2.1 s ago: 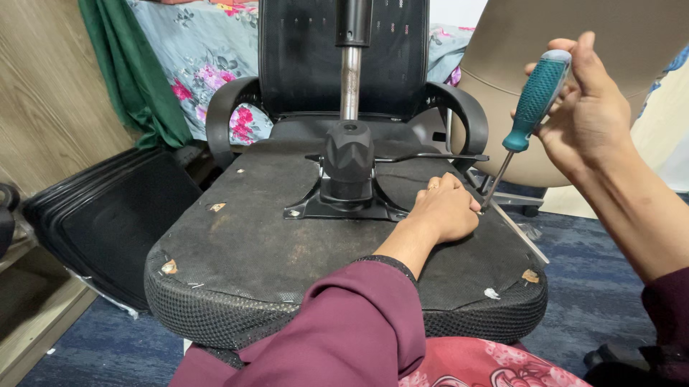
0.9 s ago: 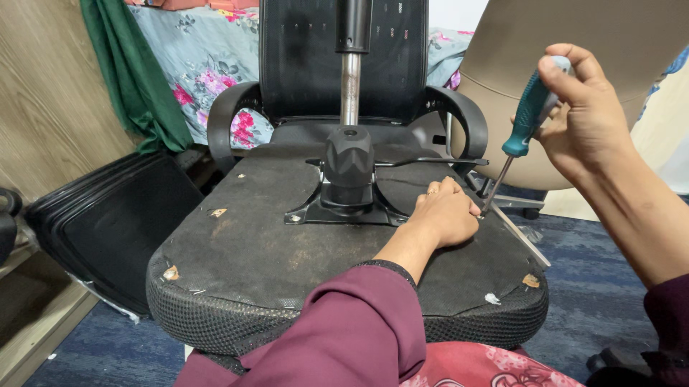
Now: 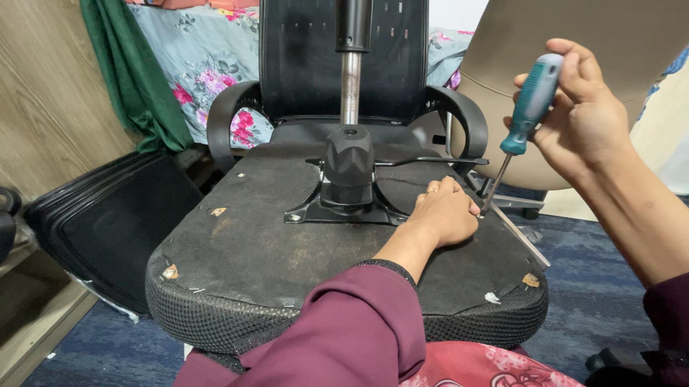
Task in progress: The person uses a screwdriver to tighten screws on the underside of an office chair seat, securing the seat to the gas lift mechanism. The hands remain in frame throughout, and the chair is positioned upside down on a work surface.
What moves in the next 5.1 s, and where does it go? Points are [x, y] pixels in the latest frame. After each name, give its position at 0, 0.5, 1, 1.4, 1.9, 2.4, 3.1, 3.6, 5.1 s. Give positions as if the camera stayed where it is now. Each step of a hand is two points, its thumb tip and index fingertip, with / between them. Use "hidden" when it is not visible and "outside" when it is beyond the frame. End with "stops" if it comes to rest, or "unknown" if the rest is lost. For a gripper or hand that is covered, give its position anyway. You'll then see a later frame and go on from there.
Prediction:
right hand: [578, 52]/[552, 49] [578, 54]/[556, 55] [557, 46]/[552, 41] [550, 57]/[549, 44] [557, 63]/[548, 50] [569, 60]/[540, 53] [566, 57]/[540, 50] [583, 54]/[547, 54] [579, 58]/[547, 55]

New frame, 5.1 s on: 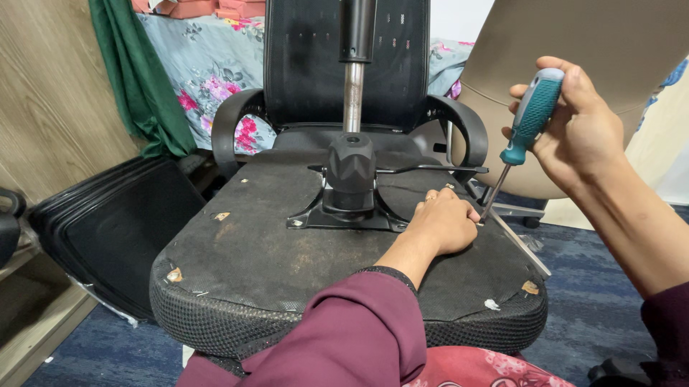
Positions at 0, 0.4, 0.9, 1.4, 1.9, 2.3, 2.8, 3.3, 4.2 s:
right hand: [574, 70]/[543, 67] [559, 77]/[542, 68] [540, 79]/[544, 51] [539, 86]/[545, 56] [534, 89]/[539, 59] [535, 88]/[539, 57] [535, 88]/[541, 58] [538, 87]/[544, 57] [548, 74]/[545, 54]

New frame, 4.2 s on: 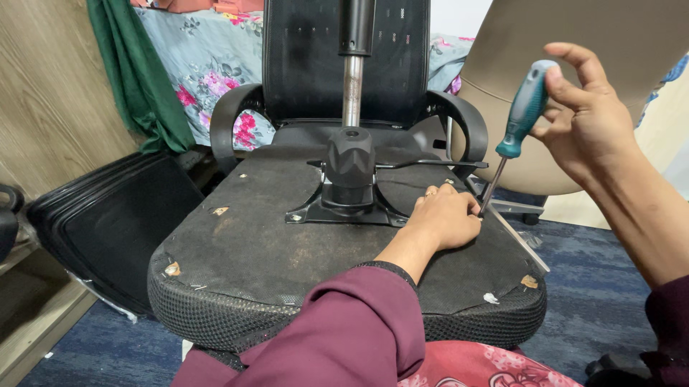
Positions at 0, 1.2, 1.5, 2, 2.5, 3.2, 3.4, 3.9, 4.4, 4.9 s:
right hand: [551, 70]/[549, 49] [561, 63]/[550, 57] [551, 61]/[544, 52] [574, 70]/[550, 64] [566, 54]/[544, 57] [569, 68]/[544, 64] [552, 60]/[548, 52] [565, 64]/[552, 55] [574, 64]/[548, 63] [569, 58]/[549, 60]

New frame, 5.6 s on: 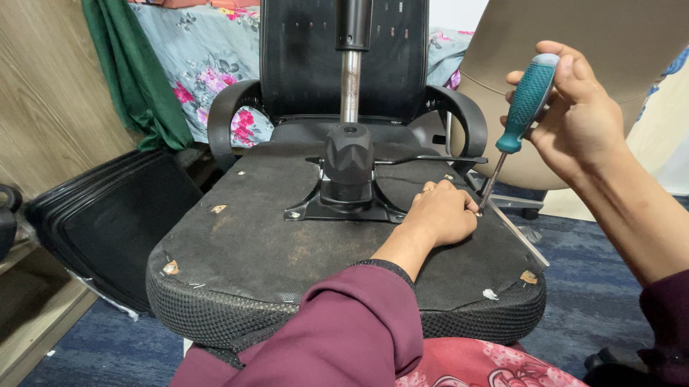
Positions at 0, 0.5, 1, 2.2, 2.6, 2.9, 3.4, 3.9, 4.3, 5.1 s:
right hand: [569, 62]/[546, 55] [568, 62]/[545, 54] [562, 55]/[542, 54] [553, 48]/[539, 47] [560, 54]/[544, 51] [574, 62]/[547, 63] [557, 53]/[543, 51] [550, 64]/[547, 51] [555, 53]/[547, 50] [557, 58]/[548, 48]

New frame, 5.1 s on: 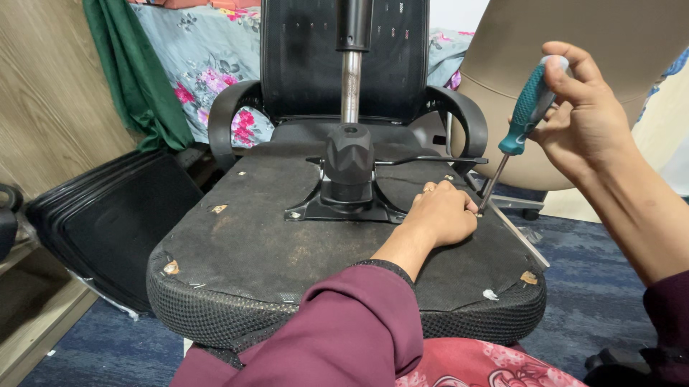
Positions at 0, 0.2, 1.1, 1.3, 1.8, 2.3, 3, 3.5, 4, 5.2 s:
right hand: [558, 58]/[549, 49] [569, 63]/[549, 53] [573, 53]/[555, 54] [587, 60]/[559, 55] [587, 58]/[555, 60] [553, 44]/[543, 49] [578, 58]/[551, 59] [549, 54]/[550, 45] [581, 50]/[560, 45] [573, 60]/[546, 54]

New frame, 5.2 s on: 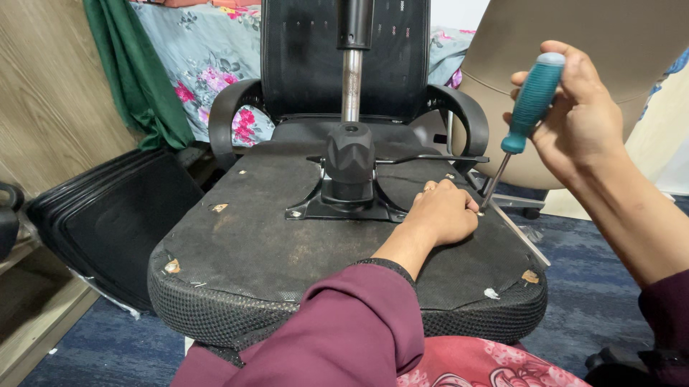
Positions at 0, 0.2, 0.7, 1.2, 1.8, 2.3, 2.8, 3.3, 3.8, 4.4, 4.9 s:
right hand: [576, 59]/[548, 54] [559, 54]/[545, 48] [555, 54]/[544, 43] [576, 62]/[552, 55] [559, 51]/[551, 49] [560, 49]/[544, 45] [569, 62]/[545, 53] [587, 56]/[558, 48] [585, 57]/[558, 60] [548, 54]/[558, 36] [554, 56]/[550, 48]

